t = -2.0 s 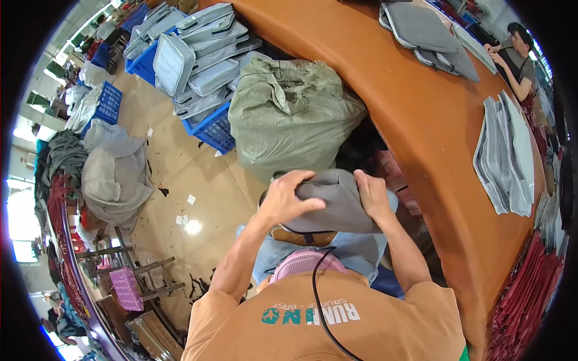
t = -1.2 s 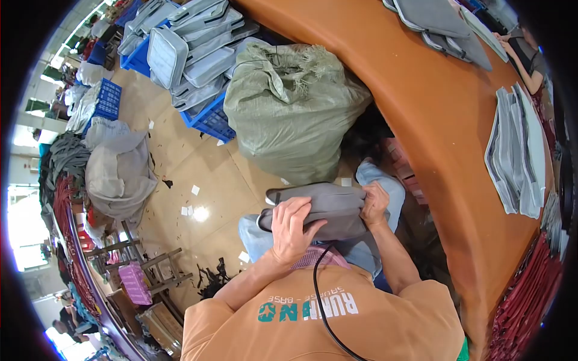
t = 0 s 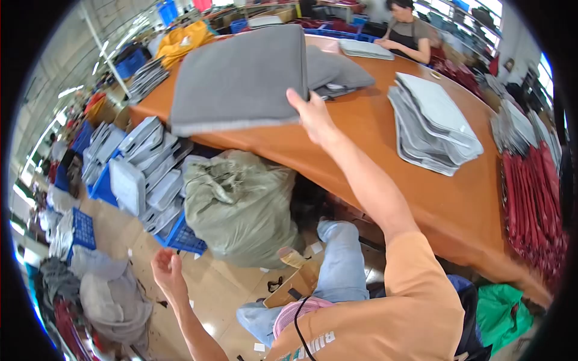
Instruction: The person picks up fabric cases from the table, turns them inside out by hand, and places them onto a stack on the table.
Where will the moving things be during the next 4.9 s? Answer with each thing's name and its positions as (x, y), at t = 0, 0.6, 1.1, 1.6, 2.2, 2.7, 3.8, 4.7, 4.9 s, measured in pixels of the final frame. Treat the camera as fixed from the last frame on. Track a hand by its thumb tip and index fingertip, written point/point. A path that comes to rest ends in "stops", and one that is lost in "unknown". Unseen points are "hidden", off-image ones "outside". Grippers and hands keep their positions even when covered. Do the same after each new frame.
gray zippered fabric case: (240, 79) (280, 74) stops
gray zippered fabric case: (435, 106) (436, 102) (253, 169) (215, 220) (205, 208) (217, 229) (210, 259) (284, 257) (265, 253)
left hand: (174, 258)/(166, 250) (231, 246)/(227, 240) (229, 172)/(210, 168) (189, 217)/(183, 208) (213, 227)/(204, 221) (159, 249)/(152, 233) (263, 259)/(256, 232) (289, 241)/(286, 239) (297, 243)/(299, 240)
right hand: (291, 94)/(291, 97) (438, 109)/(440, 110) (326, 197)/(324, 195) (270, 241)/(272, 245) (238, 237)/(235, 218) (269, 192)/(273, 189) (268, 283)/(263, 277) (290, 216)/(299, 214) (277, 233)/(276, 222)

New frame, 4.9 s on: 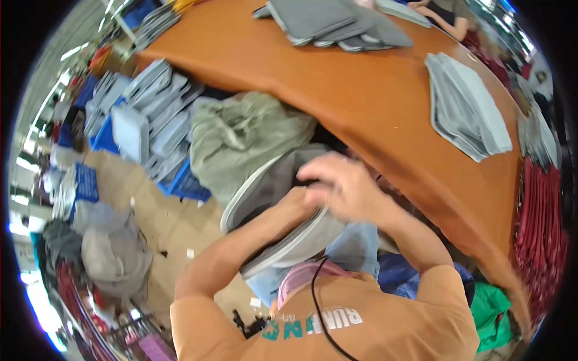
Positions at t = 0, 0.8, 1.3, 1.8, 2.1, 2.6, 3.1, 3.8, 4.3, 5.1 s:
gray zippered fabric case: (284, 212) (316, 197) (292, 215) (281, 218) (285, 216) (294, 216) (296, 216) (295, 199) (305, 216) (297, 227)
left hand: (322, 203)/(323, 199) (286, 225)/(290, 232) (244, 217)/(256, 228) (225, 226)/(232, 236) (238, 230)/(240, 235) (249, 213)/(244, 207) (305, 240)/(286, 208) (266, 215)/(248, 195) (296, 237)/(269, 196) (283, 247)/(256, 206)
right hand: (307, 191)/(307, 178) (368, 168)/(390, 163) (307, 187)/(306, 194) (286, 169)/(291, 180) (303, 172)/(309, 182) (306, 168)/(308, 180) (304, 172)/(310, 183) (329, 135)/(324, 142) (357, 139)/(360, 160) (312, 162)/(313, 171)

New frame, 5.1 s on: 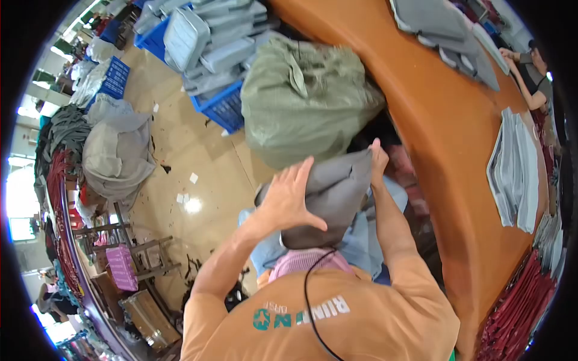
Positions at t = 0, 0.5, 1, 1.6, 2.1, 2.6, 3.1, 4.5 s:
gray zippered fabric case: (327, 197) (339, 197) (340, 199) (339, 201) (288, 133) (430, 2) (466, 32) (466, 32)
gray zippered fabric case: (527, 167) (527, 167) (527, 167) (527, 167) (527, 167) (527, 167) (534, 172) (375, 93)
left hand: (319, 212)/(313, 157) (336, 211)/(345, 166) (322, 205)/(318, 173) (345, 212)/(333, 183) (215, 149)/(210, 129) (258, 129)/(251, 108) (318, 165)/(316, 152) (357, 100)/(355, 104)
right hand: (374, 141)/(369, 149) (383, 167)/(373, 168) (389, 178)/(383, 176) (373, 206)/(375, 186) (400, 184)/(419, 143) (519, 79)/(515, 83) (541, 202)/(539, 206) (393, 132)/(380, 134)

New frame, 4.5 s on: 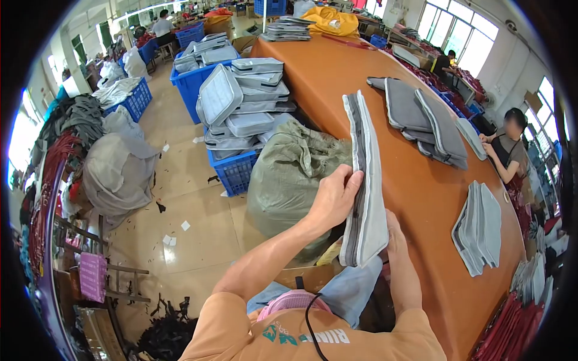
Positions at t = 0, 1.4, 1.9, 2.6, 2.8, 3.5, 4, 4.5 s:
gray zippered fabric case: (366, 179) (288, 171) (300, 176) (310, 161) (316, 176) (279, 177) (262, 192) (315, 258)
left hand: (358, 178)/(356, 180) (323, 192)/(311, 199) (305, 201)/(298, 201) (307, 168)/(304, 165) (307, 174)/(304, 174) (279, 169)/(278, 157) (250, 191)/(260, 178) (338, 248)/(355, 229)
right hand: (375, 205)/(366, 207) (334, 191)/(334, 191) (317, 199)/(318, 198) (317, 195)/(332, 170) (310, 198)/(324, 174) (306, 181)/(314, 188) (321, 178)/(331, 166) (351, 277)/(359, 260)

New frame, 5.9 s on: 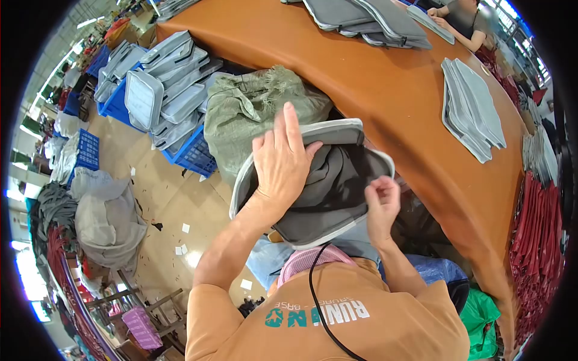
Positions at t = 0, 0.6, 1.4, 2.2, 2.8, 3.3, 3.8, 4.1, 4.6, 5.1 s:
gray zippered fabric case: (316, 183) (321, 179) (293, 167) (307, 189) (304, 190) (303, 181) (295, 188) (306, 170) (306, 180) (282, 194)
left hand: (330, 149)/(314, 142) (274, 173)/(281, 193) (231, 139)/(232, 163) (272, 152)/(270, 163) (267, 169)/(255, 170) (300, 214)/(300, 220) (274, 230)/(273, 224) (267, 205)/(271, 204) (273, 192)/(272, 190) (268, 228)/(257, 219)
right hand: (364, 193)/(368, 185) (339, 128)/(352, 126) (344, 121)/(346, 130) (334, 159)/(335, 167) (334, 160)/(336, 165) (291, 175)/(303, 175) (341, 135)/(347, 151) (381, 126)/(375, 142) (365, 162)/(359, 170) (322, 172)/(321, 172)

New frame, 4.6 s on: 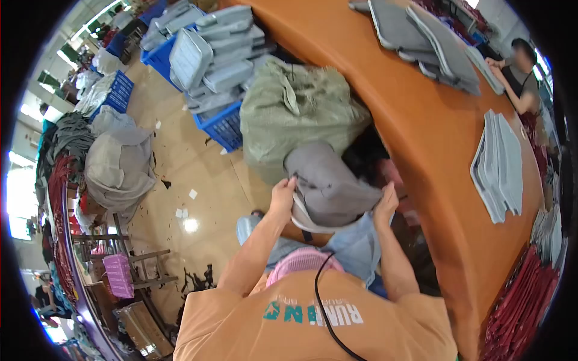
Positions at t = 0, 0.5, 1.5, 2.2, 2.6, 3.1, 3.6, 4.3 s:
gray zippered fabric case: (330, 185) (303, 191) (316, 189) (341, 199) (345, 193) (343, 194) (341, 189) (308, 88)
left hand: (296, 187)/(295, 184) (279, 219)/(271, 207) (305, 203)/(275, 165) (321, 207)/(313, 185) (350, 212)/(344, 173) (342, 210)/(332, 179) (325, 203)/(314, 186) (197, 118)/(199, 115)
right hand: (390, 185)/(382, 191) (348, 183)/(346, 182) (361, 160)/(358, 167) (381, 190)/(377, 195) (371, 194)/(368, 190) (359, 177)/(353, 179) (371, 174)/(377, 161) (395, 118)/(386, 121)

